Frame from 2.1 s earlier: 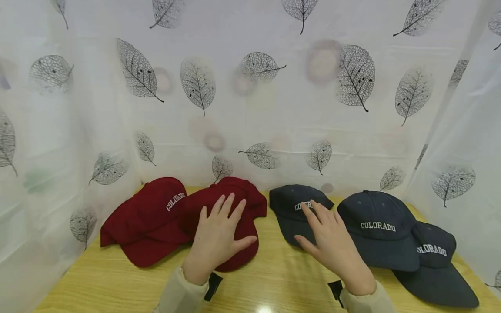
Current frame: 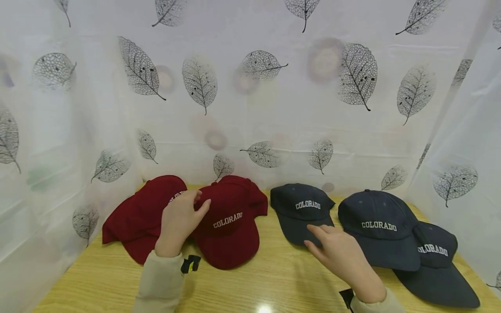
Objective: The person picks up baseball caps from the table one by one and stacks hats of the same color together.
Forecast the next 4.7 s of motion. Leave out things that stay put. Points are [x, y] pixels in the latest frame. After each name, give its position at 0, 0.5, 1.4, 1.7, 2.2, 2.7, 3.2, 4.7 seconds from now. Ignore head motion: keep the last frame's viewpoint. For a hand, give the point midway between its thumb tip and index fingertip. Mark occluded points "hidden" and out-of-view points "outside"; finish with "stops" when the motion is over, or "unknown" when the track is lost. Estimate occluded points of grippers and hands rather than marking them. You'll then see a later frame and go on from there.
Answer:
red Colorado baseball cap: [224, 224] [224, 224] [226, 224] [227, 227] [228, 227] [229, 227] [230, 236] [242, 249]
left hand: [204, 200] [195, 199] [192, 198] [194, 198] [195, 195] [198, 193] [202, 194] [217, 199]

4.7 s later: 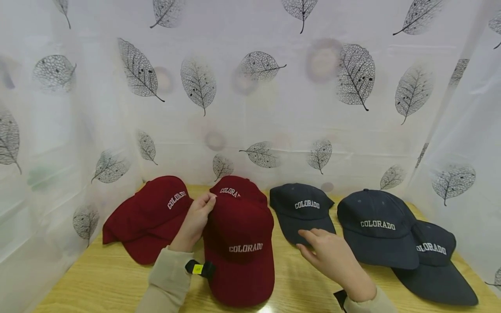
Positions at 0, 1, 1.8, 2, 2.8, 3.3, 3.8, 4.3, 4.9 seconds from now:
red Colorado baseball cap: [241, 249] [246, 256] [250, 258] [250, 259] [251, 259] [253, 260] [255, 262] stops
left hand: [216, 200] [219, 209] [223, 212] [224, 213] [226, 215] [228, 216] [231, 219] [235, 220] [236, 216]
right hand: [298, 241] [297, 243] [295, 243] [293, 241] [283, 229] [272, 222] [274, 221] [274, 230] [277, 225]

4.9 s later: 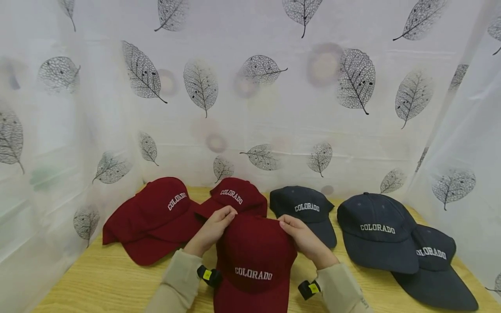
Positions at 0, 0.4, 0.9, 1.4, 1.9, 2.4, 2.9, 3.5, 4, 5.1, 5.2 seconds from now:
red Colorado baseball cap: [235, 198] [235, 198] [235, 198] [235, 198] [235, 198] [235, 198] [238, 201] [239, 200] [238, 192] [233, 186] [233, 186]
left hand: [236, 217] [234, 220] [235, 221] [234, 221] [228, 218] [218, 221] [219, 215] [220, 207] [213, 203] [202, 199] [201, 200]
right hand: [277, 227] [276, 228] [277, 228] [277, 228] [278, 228] [278, 228] [279, 228] [278, 229] [278, 229] [274, 215] [274, 215]

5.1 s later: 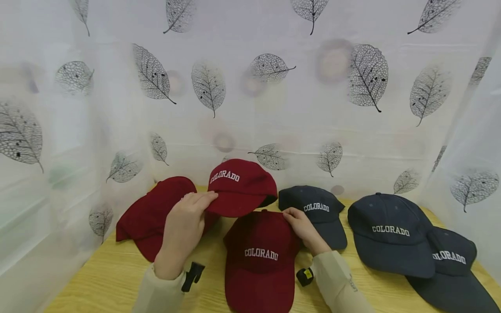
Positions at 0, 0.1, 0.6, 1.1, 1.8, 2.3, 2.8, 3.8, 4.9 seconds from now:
red Colorado baseball cap: [261, 259] [261, 259] [261, 266] [260, 274] [267, 287] [270, 304] hidden hidden hidden
red Colorado baseball cap: [239, 187] [239, 187] [243, 204] [255, 216] [261, 231] [261, 245] [259, 251] [259, 254] [261, 258]
left hand: [210, 199] [208, 200] [200, 215] [220, 224] [259, 256] [267, 291] [268, 305] [236, 215] [238, 220]

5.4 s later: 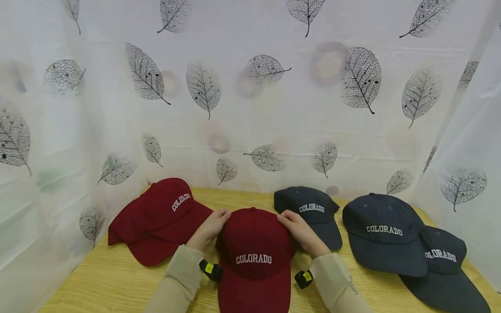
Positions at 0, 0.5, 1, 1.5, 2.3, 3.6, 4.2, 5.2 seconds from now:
left hand: [229, 217] [231, 217] [231, 221] [229, 226] [224, 245] [222, 256] [222, 257] [217, 258]
right hand: [277, 220] [277, 219] [279, 222] [283, 225] [283, 243] [278, 263] [279, 266] [274, 267]

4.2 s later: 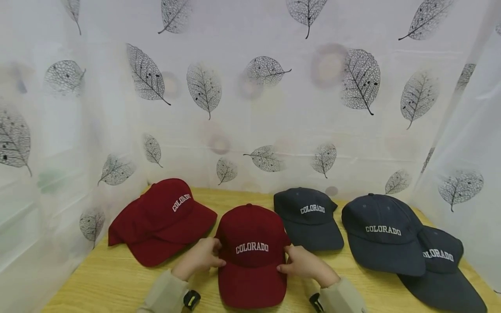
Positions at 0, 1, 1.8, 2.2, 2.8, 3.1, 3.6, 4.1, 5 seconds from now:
red Colorado baseball cap: [172, 211] [172, 211] [172, 211] [172, 211] [172, 211] [172, 211] [171, 210] [170, 209] [177, 200]
left hand: [222, 257] [218, 258] [212, 241] [207, 231] [202, 234] [198, 233] [197, 232] [197, 223] [187, 209]

